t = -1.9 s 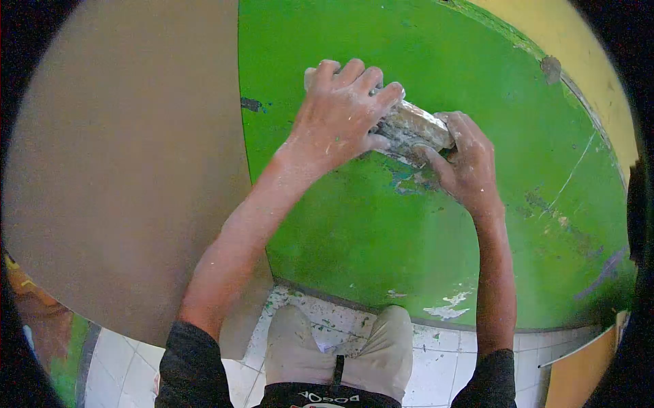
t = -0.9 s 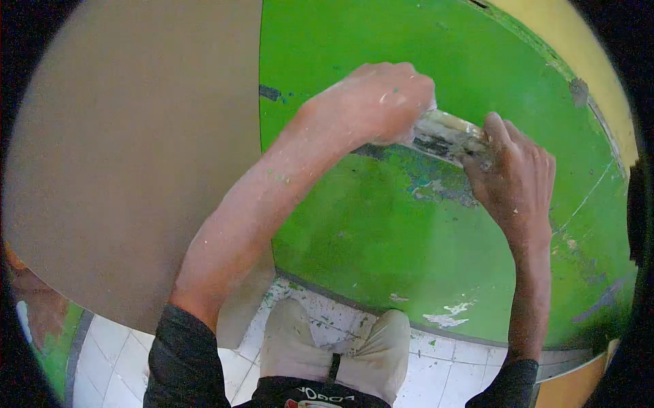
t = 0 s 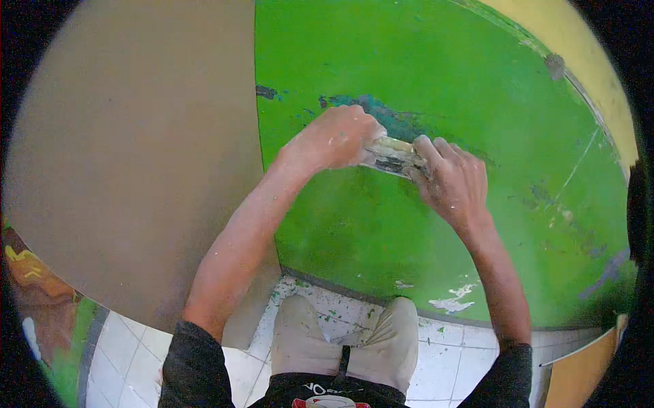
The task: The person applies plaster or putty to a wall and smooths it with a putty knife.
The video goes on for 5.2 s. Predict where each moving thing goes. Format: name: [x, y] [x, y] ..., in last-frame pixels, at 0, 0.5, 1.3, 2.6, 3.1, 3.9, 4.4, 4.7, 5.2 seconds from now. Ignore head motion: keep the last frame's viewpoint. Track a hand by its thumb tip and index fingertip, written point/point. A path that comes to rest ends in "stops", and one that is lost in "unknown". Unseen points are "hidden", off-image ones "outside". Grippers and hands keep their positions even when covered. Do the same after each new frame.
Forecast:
wide plaster-stained putty knife: [388, 156] [470, 242] [461, 220] [474, 222] [485, 186] [450, 198] [445, 175] [443, 177] [428, 140]
left hand: [369, 155]/[365, 142] [438, 254]/[424, 227] [454, 209]/[447, 204] [454, 214]/[446, 205] [462, 180]/[454, 170] [421, 187]/[414, 177] [413, 164]/[405, 156] [413, 165]/[405, 157] [392, 128]/[386, 119]
right hand: [417, 162]/[426, 155] [458, 249]/[479, 241] [449, 234]/[461, 215] [459, 231]/[469, 207] [472, 199]/[478, 172] [438, 212]/[441, 179] [434, 188]/[435, 161] [433, 193]/[435, 165] [404, 166]/[416, 128]

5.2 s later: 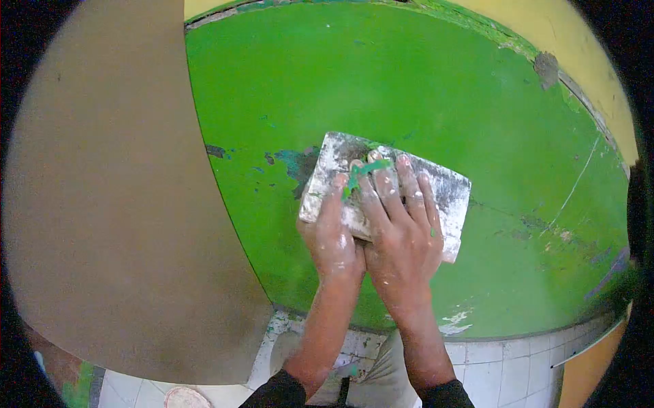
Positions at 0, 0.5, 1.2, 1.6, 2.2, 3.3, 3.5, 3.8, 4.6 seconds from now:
wide plaster-stained putty knife: [386, 194] [380, 226] [351, 206] [340, 208] [305, 167] [336, 255] [338, 255] [335, 238] [382, 217]
left hand: [342, 186]/[337, 173] [334, 216]/[331, 206] [302, 199]/[302, 187] [296, 199]/[292, 187] [263, 173]/[266, 162] [302, 251]/[299, 240] [306, 256]/[303, 245] [301, 235]/[299, 224] [342, 215]/[339, 201]
right hand: [359, 229]/[368, 184] [360, 242]/[359, 209] [325, 223]/[321, 182] [311, 226]/[309, 179] [272, 190]/[271, 143] [317, 270]/[312, 238] [321, 272]/[314, 238] [314, 258]/[314, 224] [362, 236]/[363, 201]

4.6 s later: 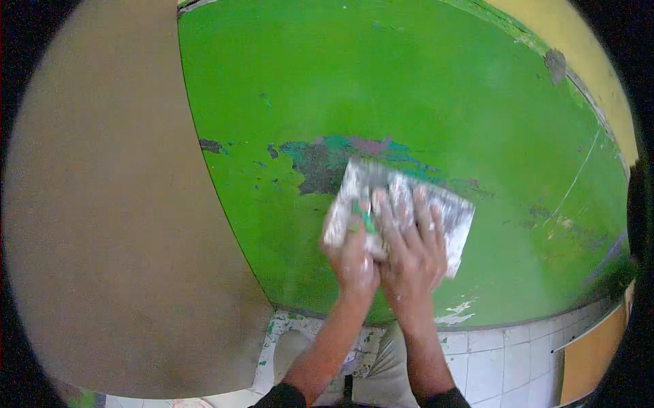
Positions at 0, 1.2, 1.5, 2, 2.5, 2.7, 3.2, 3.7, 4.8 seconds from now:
wide plaster-stained putty knife: [399, 215] [439, 209] [440, 227] [446, 201] [436, 208] [426, 232] [434, 182] [432, 170] [388, 179]
left hand: [357, 214]/[352, 200] [397, 201]/[393, 189] [403, 215]/[396, 202] [409, 192]/[401, 179] [399, 190]/[390, 179] [393, 212]/[387, 202] [389, 156]/[382, 144] [387, 145]/[379, 130] [338, 157]/[332, 143]
right hand: [379, 236]/[381, 200] [426, 228]/[429, 196] [424, 240]/[429, 204] [432, 222]/[435, 184] [428, 224]/[424, 184] [414, 243]/[415, 211] [413, 201]/[419, 157] [409, 192]/[416, 141] [364, 205]/[365, 159]

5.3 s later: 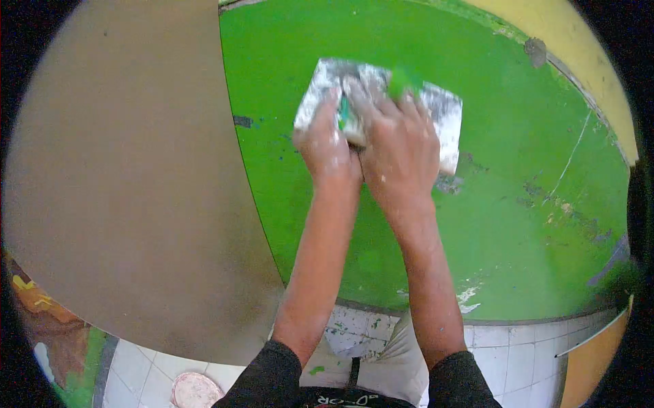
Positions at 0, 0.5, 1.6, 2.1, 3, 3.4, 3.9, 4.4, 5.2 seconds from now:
wide plaster-stained putty knife: [380, 113] [359, 268] [372, 321] [383, 320] [467, 169] [472, 154] [460, 180] [460, 153] [441, 187]
left hand: [334, 92]/[332, 85] [367, 264]/[357, 255] [407, 204]/[426, 174] [438, 234]/[457, 207] [439, 182]/[440, 131] [438, 154]/[429, 144] [418, 176]/[419, 168] [415, 146]/[417, 142] [414, 190]/[403, 178]
right hand: [363, 125]/[361, 86] [368, 293]/[368, 273] [373, 322]/[372, 316] [384, 319]/[385, 314] [467, 176]/[472, 169] [472, 156]/[479, 146] [463, 183]/[467, 176] [466, 160]/[471, 153] [443, 187]/[452, 178]

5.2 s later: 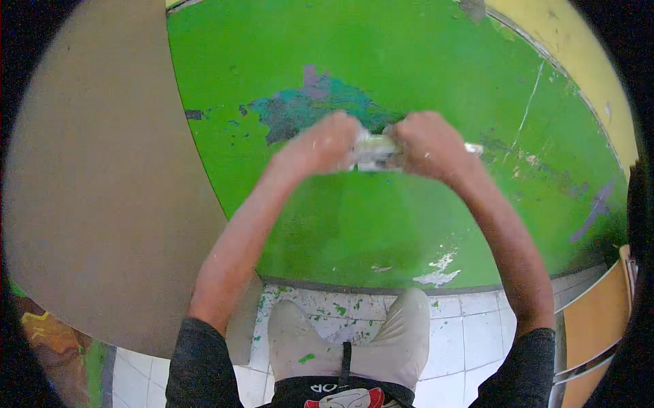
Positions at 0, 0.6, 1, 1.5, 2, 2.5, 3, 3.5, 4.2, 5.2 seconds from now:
wide plaster-stained putty knife: [393, 150] [384, 130] [368, 118] [357, 103] [412, 97] [419, 142] [430, 133] [426, 141] [424, 148] [392, 292]
left hand: [366, 157]/[354, 147] [354, 145]/[344, 135] [342, 129]/[330, 123] [329, 120]/[317, 114] [373, 100]/[368, 97] [385, 149]/[378, 142] [401, 137]/[391, 125] [396, 144]/[389, 134] [402, 154]/[393, 146] [394, 193]/[404, 164]
right hand: [395, 149]/[403, 140] [391, 138]/[397, 134] [374, 126]/[386, 118] [357, 116]/[370, 110] [416, 108]/[420, 94] [423, 142]/[426, 137] [441, 137]/[441, 134] [439, 144]/[437, 140] [432, 155]/[435, 148] [399, 285]/[397, 279]

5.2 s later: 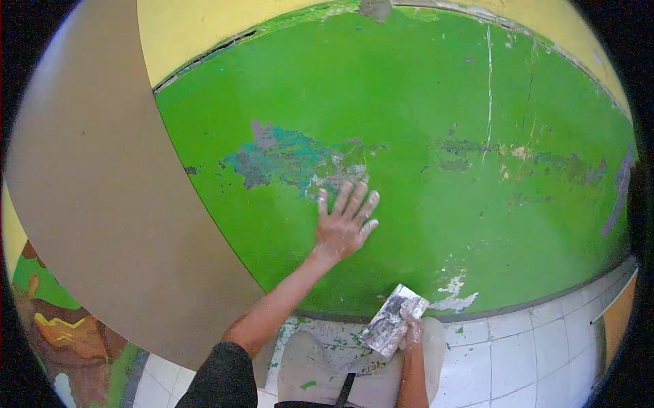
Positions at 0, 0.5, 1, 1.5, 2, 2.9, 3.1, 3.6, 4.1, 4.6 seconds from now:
wide plaster-stained putty knife: [394, 320] [395, 320] [397, 321] [405, 321] [403, 328] [518, 362] [510, 350] [496, 282] [460, 199] [455, 177]
left hand: [371, 220]/[370, 190] [383, 147]/[362, 105] [461, 229]/[484, 206] [442, 93]/[436, 45] [427, 223]/[453, 200] [419, 203]/[404, 173] [417, 202]/[399, 172] [424, 206]/[411, 175] [419, 203]/[411, 178] [401, 211]/[406, 199]
right hand: [401, 313]/[401, 307] [403, 313]/[405, 310] [406, 315]/[408, 310] [415, 319]/[416, 311] [418, 327]/[413, 316] [527, 367]/[528, 359] [524, 357]/[523, 345] [497, 287]/[508, 287] [440, 203]/[451, 189] [436, 182]/[440, 166]

